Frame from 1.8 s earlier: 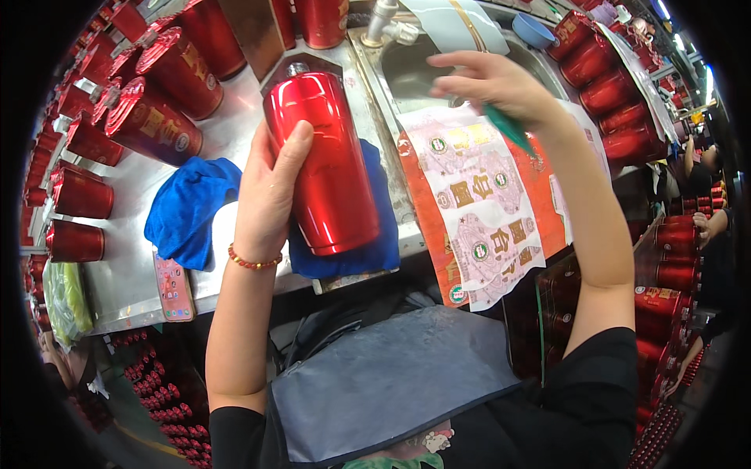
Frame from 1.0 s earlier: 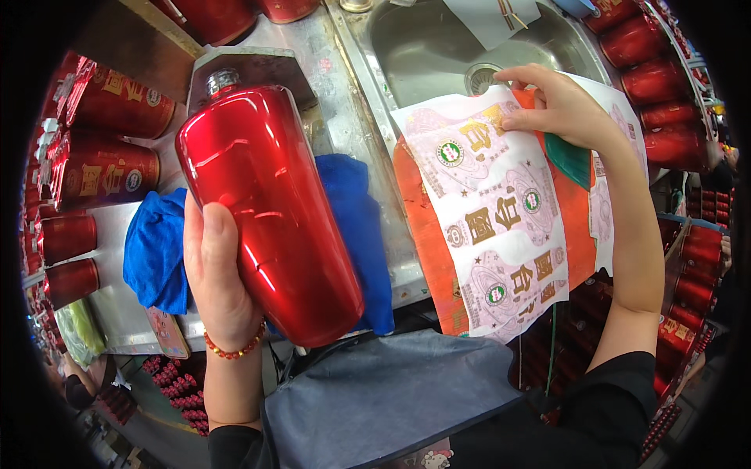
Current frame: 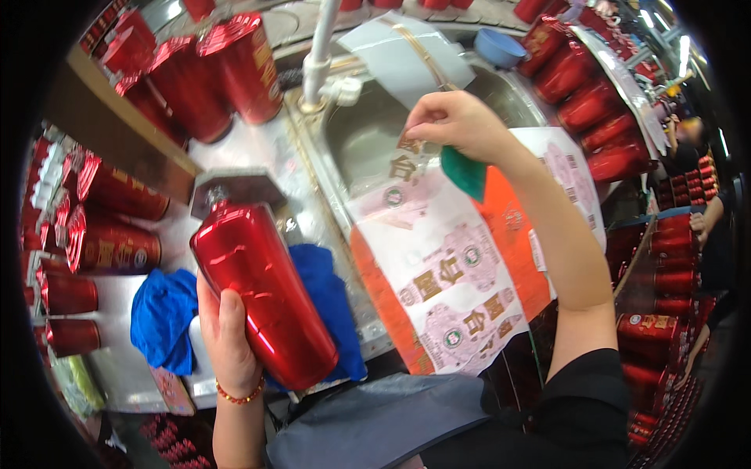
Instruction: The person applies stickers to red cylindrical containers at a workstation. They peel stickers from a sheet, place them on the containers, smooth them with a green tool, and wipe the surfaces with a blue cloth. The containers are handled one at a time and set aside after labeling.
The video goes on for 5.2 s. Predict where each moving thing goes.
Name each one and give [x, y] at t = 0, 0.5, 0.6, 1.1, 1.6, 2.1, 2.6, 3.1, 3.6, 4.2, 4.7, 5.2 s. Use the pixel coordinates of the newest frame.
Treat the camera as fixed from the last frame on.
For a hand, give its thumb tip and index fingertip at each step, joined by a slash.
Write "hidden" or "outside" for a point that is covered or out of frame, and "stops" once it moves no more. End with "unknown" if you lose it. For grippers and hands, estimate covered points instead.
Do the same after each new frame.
green squeegee: [465, 172] [530, 42] [528, 43] [508, 66] [513, 62] [527, 89] [531, 130] [510, 136] [508, 132] [513, 122] [502, 92] [516, 95]
pink decal with gold characters: [401, 176] [501, 14] [505, 20] [500, 47] hidden hidden hidden hidden hidden hidden hidden hidden
small blue bowl: [500, 48] [500, 48] [500, 48] [500, 48] [497, 46] [503, 46] [497, 108] [492, 98] [485, 103] [498, 71] [490, 47] [494, 46]
left hand: [214, 287]/[222, 249] [220, 292]/[215, 253] [221, 291]/[217, 251] [221, 300]/[219, 255] [223, 296]/[219, 252] [228, 291]/[224, 246] [226, 283]/[225, 239] [227, 283]/[226, 238] [226, 280]/[226, 237] [228, 280]/[227, 236] [227, 286]/[225, 241] [224, 277]/[228, 241]
right hand: [412, 134]/[414, 133] [518, 18]/[518, 16] [524, 23]/[524, 22] [504, 42]/[509, 38] [486, 32]/[502, 44] [509, 71]/[508, 60] [504, 125]/[502, 114] [492, 123]/[491, 112] [487, 124]/[485, 112] [493, 96]/[494, 87] [487, 66]/[488, 59] [495, 65]/[495, 50]

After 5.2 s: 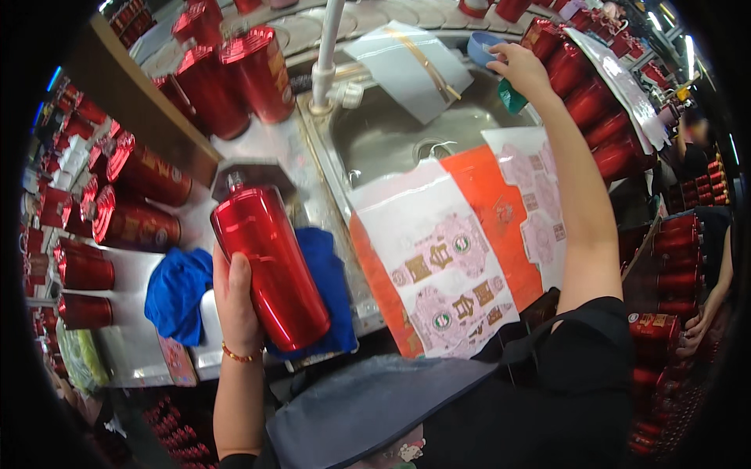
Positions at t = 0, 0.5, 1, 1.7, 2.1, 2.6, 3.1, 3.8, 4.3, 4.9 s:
red bottle: [270, 263] [264, 260] [260, 260] [227, 254] [220, 260] [258, 261] [269, 265] [272, 262] [279, 262] [279, 263]
green squeegee: [510, 96] [527, 217] [465, 253] [409, 198] [406, 209] [426, 166] [466, 202] [324, 315] [336, 271] [327, 271]
pink decal with gold characters: [440, 254] [440, 254] [440, 254] [440, 254] [435, 244] [416, 207] [398, 197] [264, 328] [263, 273] [255, 279]
left hand: [233, 256]/[239, 227] [210, 251]/[236, 231] [204, 250]/[234, 229] [187, 260]/[178, 231] [177, 260]/[172, 231] [200, 259]/[226, 230] [228, 259]/[250, 239] [223, 250]/[261, 215] [298, 305]/[247, 229] [296, 303]/[245, 229]
right hand: [489, 68]/[490, 53] [476, 199]/[465, 178] [412, 252]/[390, 200] [377, 230]/[346, 179] [388, 246]/[362, 196] [378, 179]/[380, 171] [397, 161]/[396, 147] [269, 248]/[258, 241] [279, 214]/[278, 206] [261, 213]/[270, 205]

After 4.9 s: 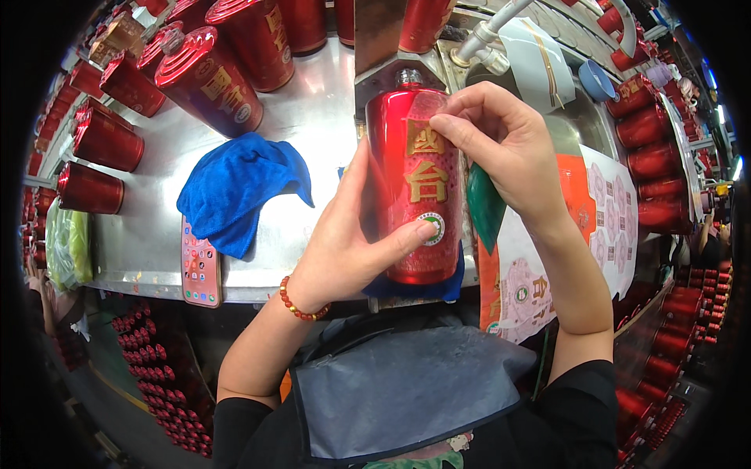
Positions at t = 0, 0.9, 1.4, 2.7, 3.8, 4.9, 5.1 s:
green squeegee: [485, 205] [485, 286] [491, 288] [489, 284] [486, 278] [487, 241] [485, 242]
left hand: [430, 229]/[373, 135] [380, 219]/[372, 172] unknown
right hand: [438, 120]/[441, 119] [445, 222]/[444, 178] [447, 226]/[447, 180] [447, 224]/[437, 180] [450, 209]/[434, 181] [446, 162]/[432, 150] [442, 168]/[431, 152]

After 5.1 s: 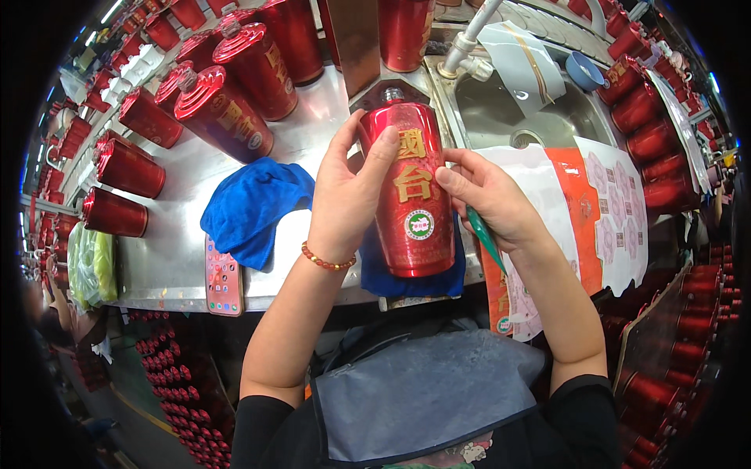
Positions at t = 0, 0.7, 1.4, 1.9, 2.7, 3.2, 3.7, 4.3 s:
red bottle: [408, 185] [403, 185] [394, 175] [410, 143] [353, 143] [399, 177] [418, 183] [414, 188]
green squeegee: [485, 238] [467, 212] [463, 197] hidden hidden [371, 304] [380, 313] [482, 141]
pink decal with gold characters: [414, 184] [408, 178] [390, 169] [412, 137] [353, 138] [413, 174] [443, 177] [429, 186]
left hand: [393, 131]/[374, 112] [414, 228]/[359, 160] [398, 221]/[355, 158] [402, 238]/[372, 155] [339, 218]/[314, 166] [398, 252]/[356, 185] [420, 265]/[376, 190] [420, 285]/[374, 186]
right hand: [434, 172]/[427, 160] [473, 215]/[465, 180] [463, 203]/[461, 183] [374, 213]/[386, 213] [327, 227]/[337, 211] [403, 301]/[396, 284] [420, 299]/[406, 277] [480, 143]/[474, 127]

